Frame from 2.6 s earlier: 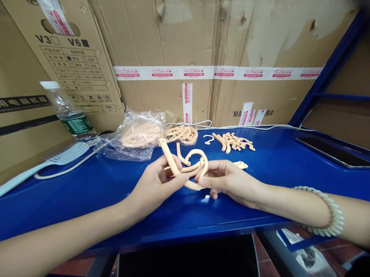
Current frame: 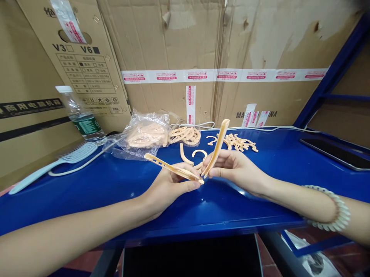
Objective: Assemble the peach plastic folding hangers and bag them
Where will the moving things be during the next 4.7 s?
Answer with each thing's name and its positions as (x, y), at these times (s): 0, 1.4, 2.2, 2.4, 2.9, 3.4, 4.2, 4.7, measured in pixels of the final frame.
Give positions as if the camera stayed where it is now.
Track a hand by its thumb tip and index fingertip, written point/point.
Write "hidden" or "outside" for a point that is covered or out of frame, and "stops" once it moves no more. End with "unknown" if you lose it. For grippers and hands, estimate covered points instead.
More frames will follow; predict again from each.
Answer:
peach folding hanger body: (173, 168) (174, 156) (189, 180) (188, 179) (187, 173) stops
peach hanger hook: hidden (182, 135) (206, 153) (206, 152) (203, 147) stops
peach hanger arm: (217, 150) (220, 155) (222, 178) (221, 177) (219, 170) (220, 171) stops
left hand: (204, 184)/(199, 181) (190, 162)/(185, 157) (170, 176)/(164, 174) (170, 175)/(164, 173) (171, 170)/(165, 169) (172, 172)/(170, 169) (173, 170)/(173, 169) (173, 169)/(173, 166)
right hand: (205, 177)/(204, 167) (224, 154)/(226, 149) (237, 177)/(239, 171) (236, 176)/(238, 170) (232, 170)/(239, 166) (234, 171)/(237, 166) (239, 169)/(235, 163) (239, 164)/(234, 161)

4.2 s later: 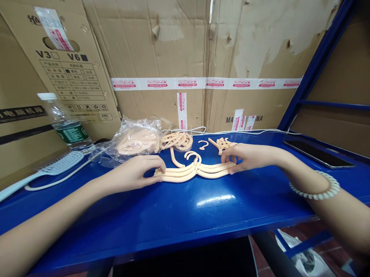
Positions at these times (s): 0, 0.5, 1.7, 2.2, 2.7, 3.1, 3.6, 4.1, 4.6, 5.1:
peach folding hanger body: (175, 161) (175, 161) (175, 161) (175, 161) (174, 161) (175, 162) (175, 162) (175, 162) (172, 165) (165, 174)
peach hanger hook: (204, 143) (204, 143) (204, 143) (204, 143) (204, 143) (203, 146) (202, 139) (208, 144) (193, 148) (205, 146)
left hand: (164, 177)/(164, 176) (165, 176)/(165, 173) (163, 171)/(164, 171) (156, 165)/(163, 170) (161, 157)/(172, 162) (167, 159)/(178, 164) unknown
right hand: (229, 173)/(225, 167) (229, 168)/(224, 165) (228, 159)/(224, 165) unknown

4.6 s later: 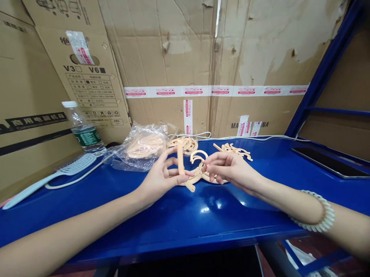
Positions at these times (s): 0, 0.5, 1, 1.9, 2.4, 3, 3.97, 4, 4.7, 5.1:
peach folding hanger body: (182, 169) (175, 177) (175, 184) (178, 188) (177, 182) (179, 171) (173, 172) (173, 173) (167, 174) (169, 175)
peach hanger hook: (200, 153) (211, 152) (204, 153) (203, 155) (205, 155) (205, 159) (197, 160) (197, 161) (191, 160) (181, 173)
peach hanger arm: (219, 148) (219, 148) (219, 148) (219, 148) (219, 148) (219, 148) (214, 146) (213, 148) (207, 144) (212, 160)
left hand: (191, 178)/(181, 154) (190, 180)/(185, 182) (190, 184)/(187, 188) (193, 187)/(188, 192) (194, 185)/(186, 187) (201, 190)/(193, 180) (197, 188)/(188, 180) (197, 188)/(188, 180) (196, 188)/(194, 180) (198, 191)/(193, 184)
right hand: (206, 169)/(208, 166) (208, 171)/(212, 168) (205, 173)/(206, 177) (203, 177)/(210, 178) (202, 180)/(210, 178) (196, 184)/(196, 183) (224, 142)/(220, 140) (224, 142)/(220, 141) (213, 162)/(209, 153) (202, 182)/(200, 174)

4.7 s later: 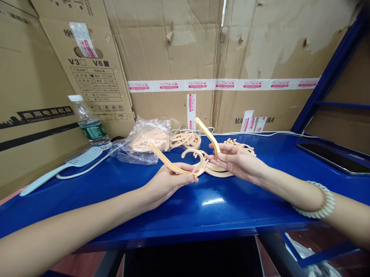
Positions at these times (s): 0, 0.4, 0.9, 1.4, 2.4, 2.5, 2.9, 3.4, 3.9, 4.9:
peach folding hanger body: hidden hidden hidden hidden (187, 176) (187, 176) (188, 175) (189, 168) (193, 168) (191, 161)
peach hanger arm: (223, 174) (223, 174) (223, 174) (223, 174) (223, 174) (223, 174) (223, 175) (223, 167) hidden hidden
peach folding hanger body: (171, 166) (173, 168) (175, 170) (176, 166) (188, 180) (188, 181) (189, 181) (190, 172) (193, 172) (190, 164)
peach hanger hook: (195, 152) (185, 165) (186, 161) (187, 158) (202, 153) (203, 153) (205, 157) (206, 151) (204, 151) (199, 145)
peach hanger arm: (210, 137) (215, 152) (213, 158) (211, 161) (226, 173) (224, 177) (224, 181) (222, 171) (215, 172) hidden
stacked peach folding hangers: (206, 165) (206, 165) (206, 165) (206, 165) (206, 165) (206, 165) (205, 166) (205, 161) (204, 160) (201, 154)
left hand: (200, 179)/(197, 173) (201, 183)/(196, 177) (202, 188)/(198, 182) (201, 185)/(196, 177) (173, 177)/(172, 175) (175, 179)/(173, 178) (174, 179)/(171, 179) (175, 170)/(173, 172) (190, 183)/(190, 163) (189, 174)/(187, 155)
right hand: (216, 155)/(212, 147) (206, 174)/(204, 167) (204, 182)/(201, 175) (203, 189)/(206, 179) (238, 170)/(240, 166) (239, 175)/(240, 170) (240, 182)/(241, 177) (237, 171)/(239, 169) (214, 176)/(210, 153) (205, 164)/(204, 150)

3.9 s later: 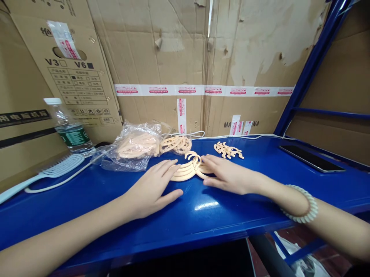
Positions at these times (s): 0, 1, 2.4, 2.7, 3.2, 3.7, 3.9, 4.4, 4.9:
peach folding hanger body: (183, 174) (181, 166) stops
peach folding hanger body: (183, 178) (181, 170) stops
peach hanger hook: (194, 155) (190, 149) stops
peach hanger arm: (205, 177) hidden (211, 168) stops
left hand: (179, 190)/(180, 169) (179, 180)/(178, 160) (171, 177)/(178, 170) stops
right hand: (204, 181)/(200, 158) (195, 169)/(195, 155) (235, 122)/(232, 128) (230, 134)/(229, 138) (236, 143)/(231, 144) (232, 148)/(226, 148) (233, 149)/(225, 149) (230, 150)/(227, 150) (228, 141)/(226, 142)

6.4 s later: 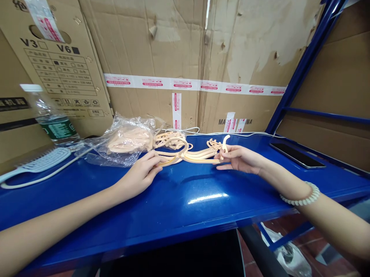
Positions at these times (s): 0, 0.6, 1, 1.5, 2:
peach hanger hook: (182, 141) (184, 143) (184, 139) (181, 136) (172, 128)
peach hanger arm: (202, 161) (202, 161) (203, 159) (202, 159) (199, 151)
small peach hanger end piece: (225, 144) (225, 146) (229, 141) (230, 140) (233, 136)
right hand: (220, 156)/(220, 154) (216, 159)/(220, 157) (216, 158)/(223, 154) (216, 158)/(223, 154) (221, 144)/(216, 142)

